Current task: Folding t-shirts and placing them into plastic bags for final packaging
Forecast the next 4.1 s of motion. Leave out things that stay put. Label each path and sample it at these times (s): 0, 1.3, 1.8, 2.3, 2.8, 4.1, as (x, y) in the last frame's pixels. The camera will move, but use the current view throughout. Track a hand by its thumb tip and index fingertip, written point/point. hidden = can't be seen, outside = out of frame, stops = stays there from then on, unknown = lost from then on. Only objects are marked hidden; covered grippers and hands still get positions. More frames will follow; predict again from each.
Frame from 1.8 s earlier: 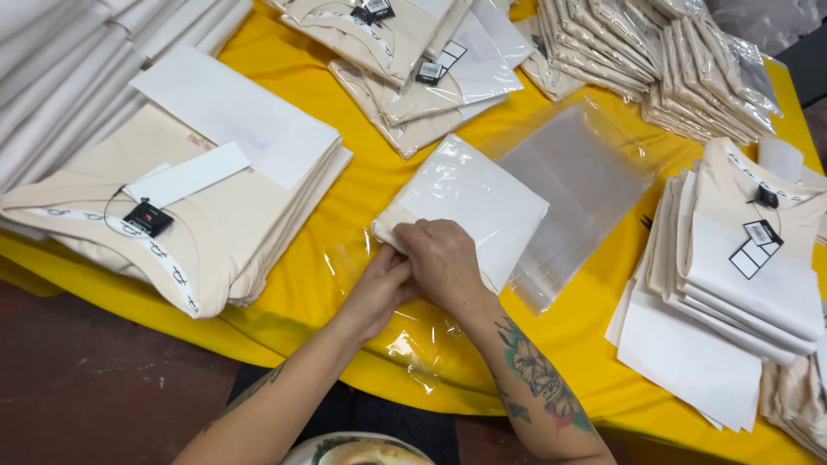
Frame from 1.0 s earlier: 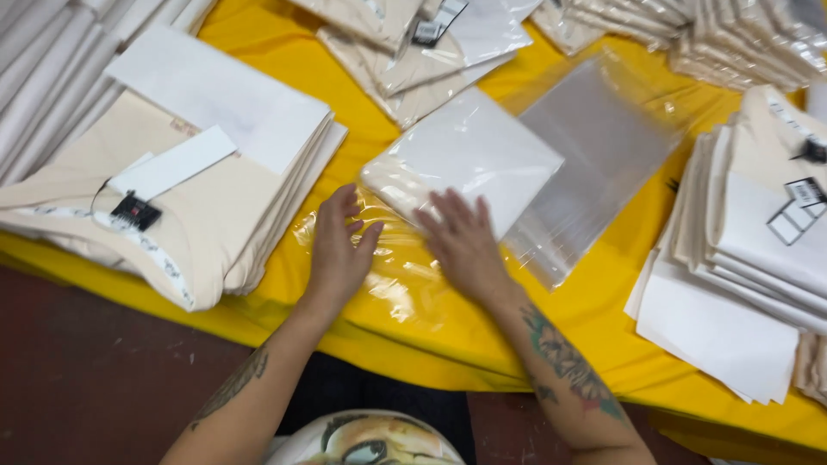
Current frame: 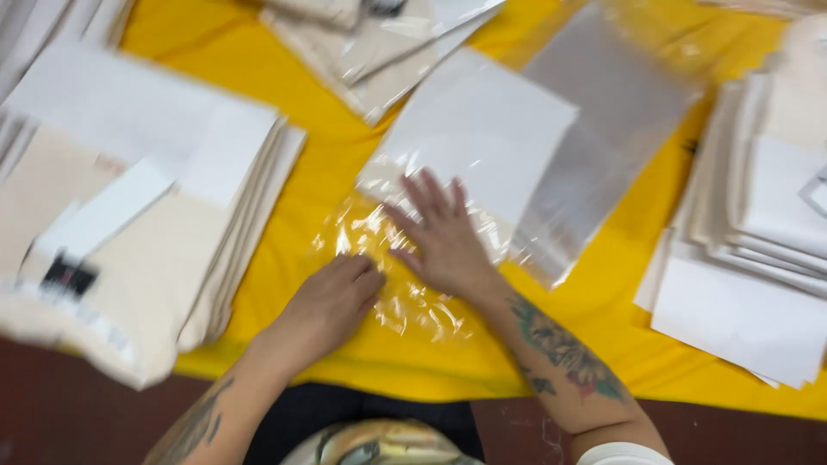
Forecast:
folded cream t-shirt in clear bag: (468, 152) (471, 165) (472, 173) (480, 203) (476, 200) (453, 207)
left hand: (374, 296)/(378, 291) (166, 445)/(183, 430) (320, 282)/(345, 266) (498, 215)/(514, 185) (552, 187)/(553, 159) (381, 299)/(392, 284)
right hand: (389, 247)/(380, 204) (477, 233)/(459, 205) (470, 310)/(470, 305) (503, 342)/(493, 319) (511, 347)/(504, 318) (540, 296)/(514, 290)

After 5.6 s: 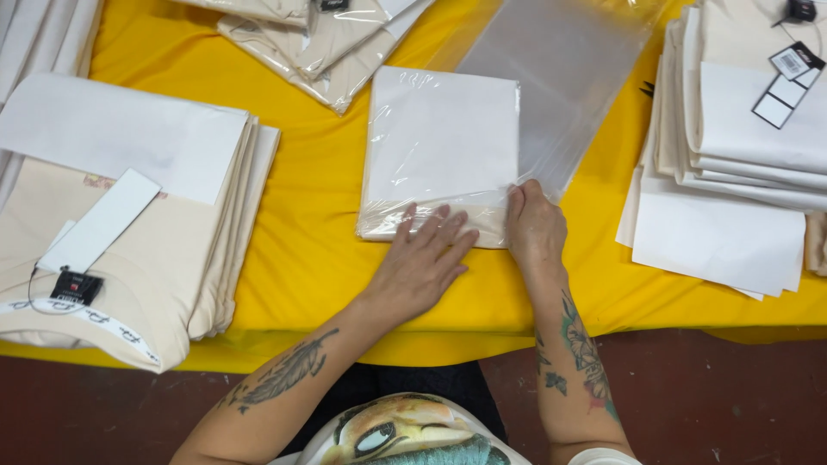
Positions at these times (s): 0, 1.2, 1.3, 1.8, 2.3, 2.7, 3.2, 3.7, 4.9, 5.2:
folded cream t-shirt in clear bag: (441, 158) (445, 143) (445, 145) (448, 175) outside hidden hidden hidden hidden hidden
folded cream t-shirt with paper and tag: (106, 213) (106, 213) (106, 213) (106, 213) (106, 213) (106, 213) (106, 213) (104, 226) (400, 256) (408, 257)
left hand: (467, 265)/(474, 236) (418, 187)/(400, 159) (410, 186)/(392, 160) (395, 241)/(389, 188) outside (403, 186)/(388, 146) (71, 375)/(25, 375) (83, 344)/(51, 327) (393, 299)/(384, 270) (380, 279)/(378, 273)
right hand: (523, 188)/(520, 198) (479, 193)/(498, 157) (450, 224)/(475, 175) (498, 184)/(514, 152) (452, 149)/(473, 110) (444, 153)/(461, 113) (251, 94)/(246, 85) (166, 122)/(177, 110) (459, 272)/(463, 228) (469, 256)/(470, 248)

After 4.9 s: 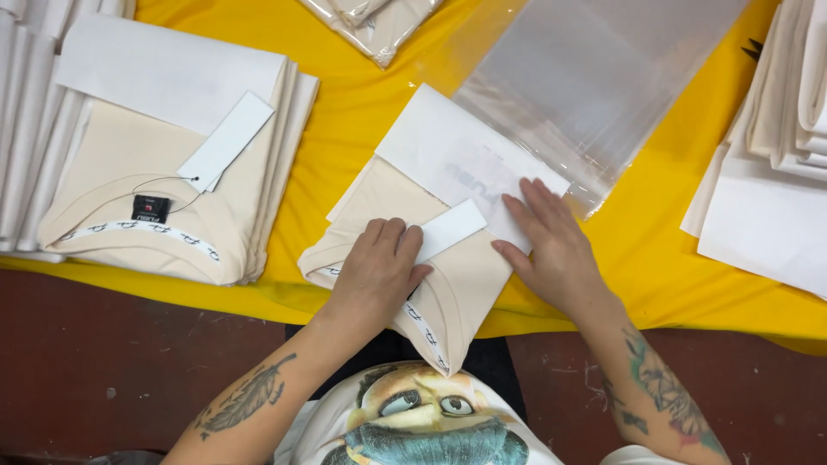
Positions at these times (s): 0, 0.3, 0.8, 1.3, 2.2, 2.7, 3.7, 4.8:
folded cream t-shirt with paper and tag: (433, 222) (441, 223) (440, 222) (436, 222) (440, 224) (435, 224) (432, 228) (450, 222)
clear plastic bag: (594, 78) (594, 78) (594, 78) (594, 78) (594, 78) (594, 78) (594, 78) (566, 53)
left hand: (422, 265)/(415, 235) (409, 244)/(408, 238) (417, 217)/(416, 191) (431, 277)/(423, 238) (376, 206)/(387, 177) (381, 270)/(389, 255) (412, 227)/(410, 212) (471, 68)/(467, 42)
right hand: (493, 243)/(502, 197) (506, 228)/(508, 219) (501, 240)/(500, 234) (498, 240)/(498, 236) (489, 261)/(494, 241) (450, 245)/(453, 214) (487, 203)/(493, 173) (518, 94)/(527, 94)

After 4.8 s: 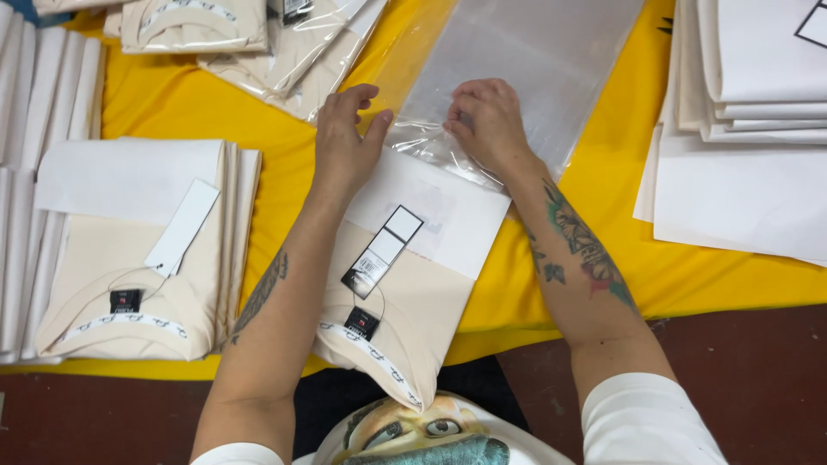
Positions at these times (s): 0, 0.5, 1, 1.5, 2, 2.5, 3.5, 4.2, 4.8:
folded cream t-shirt with paper and tag: (401, 265) (401, 265) (401, 265) (401, 265) (401, 265) (401, 265) (392, 262) (398, 267) (377, 271)
clear plastic bag: (478, 78) (488, 79) (481, 85) (483, 83) (495, 81) (446, 75) (437, 118) (446, 109) (444, 106)
left hand: (383, 114)/(375, 93) (448, 115)/(452, 108) (482, 78)/(466, 75) (493, 82)/(462, 61) (438, 93)/(428, 62) (382, 75)/(379, 55) (331, 154)/(342, 147) (432, 200)/(449, 165) (462, 205)/(488, 180)
right hand: (446, 123)/(454, 122) (518, 57)/(515, 70) (471, 95)/(482, 59) (512, 59)/(506, 74) (553, 39)/(545, 60) (425, 141)/(444, 84) (504, 207)/(514, 179) (477, 210)/(488, 177) (466, 209)/(466, 184)

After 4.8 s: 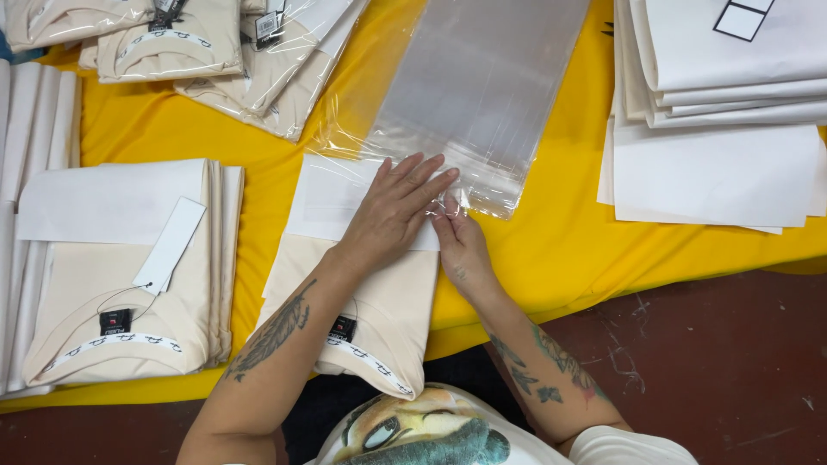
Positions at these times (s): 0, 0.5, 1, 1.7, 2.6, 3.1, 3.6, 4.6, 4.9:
clear plastic bag: (407, 110) (403, 116) (399, 116) (396, 124) (386, 123) (393, 114) (392, 119) (400, 115) (402, 111)
left hand: (434, 202)/(456, 177) (417, 236)/(440, 216) (442, 239)/(461, 218) (355, 206)/(367, 184) (354, 207)/(370, 183) (428, 155)/(441, 139) (409, 215)/(431, 191) (377, 202)/(397, 172) (329, 169)/(346, 149)
right hand: (438, 205)/(437, 183) (435, 218)/(460, 178) (433, 238)/(450, 204) (422, 230)/(440, 209) (424, 214)/(438, 180) (430, 226)/(446, 176) (428, 202)/(456, 159) (454, 174)/(451, 170) (444, 172)/(444, 160)

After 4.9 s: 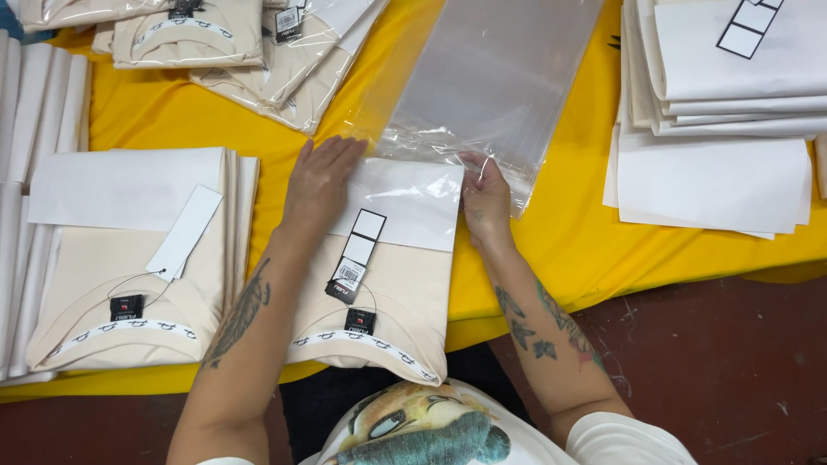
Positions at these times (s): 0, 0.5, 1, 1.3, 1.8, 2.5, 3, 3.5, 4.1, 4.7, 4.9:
folded cream t-shirt with paper and tag: (377, 265) (377, 263) (382, 266) (399, 273) (409, 279) (410, 283) (405, 255) (395, 207) (387, 204) (393, 197) (395, 185)
clear plastic bag: (420, 110) (419, 109) (406, 114) (414, 134) (413, 140) (411, 201) (410, 177) (397, 144) (389, 153) (400, 151) (404, 140)
left hand: (346, 163)/(363, 144) (341, 159)/(346, 145) (310, 157)/(315, 153) (316, 191)/(319, 191) (316, 213)/(321, 211) (322, 282)/(328, 280) (333, 261)/(305, 226) (366, 293)/(362, 264) (381, 313)/(388, 297) (393, 273)/(396, 260) (391, 268)/(388, 253)
right hand: (457, 171)/(458, 159) (456, 206)/(450, 183) (433, 207)/(446, 174) (440, 209)/(462, 175) (453, 217)/(469, 180) (473, 264)/(470, 264) (461, 257)/(464, 259) (445, 212)/(450, 211) (412, 290)/(416, 290) (412, 300)/(415, 294) (413, 295)/(412, 281)

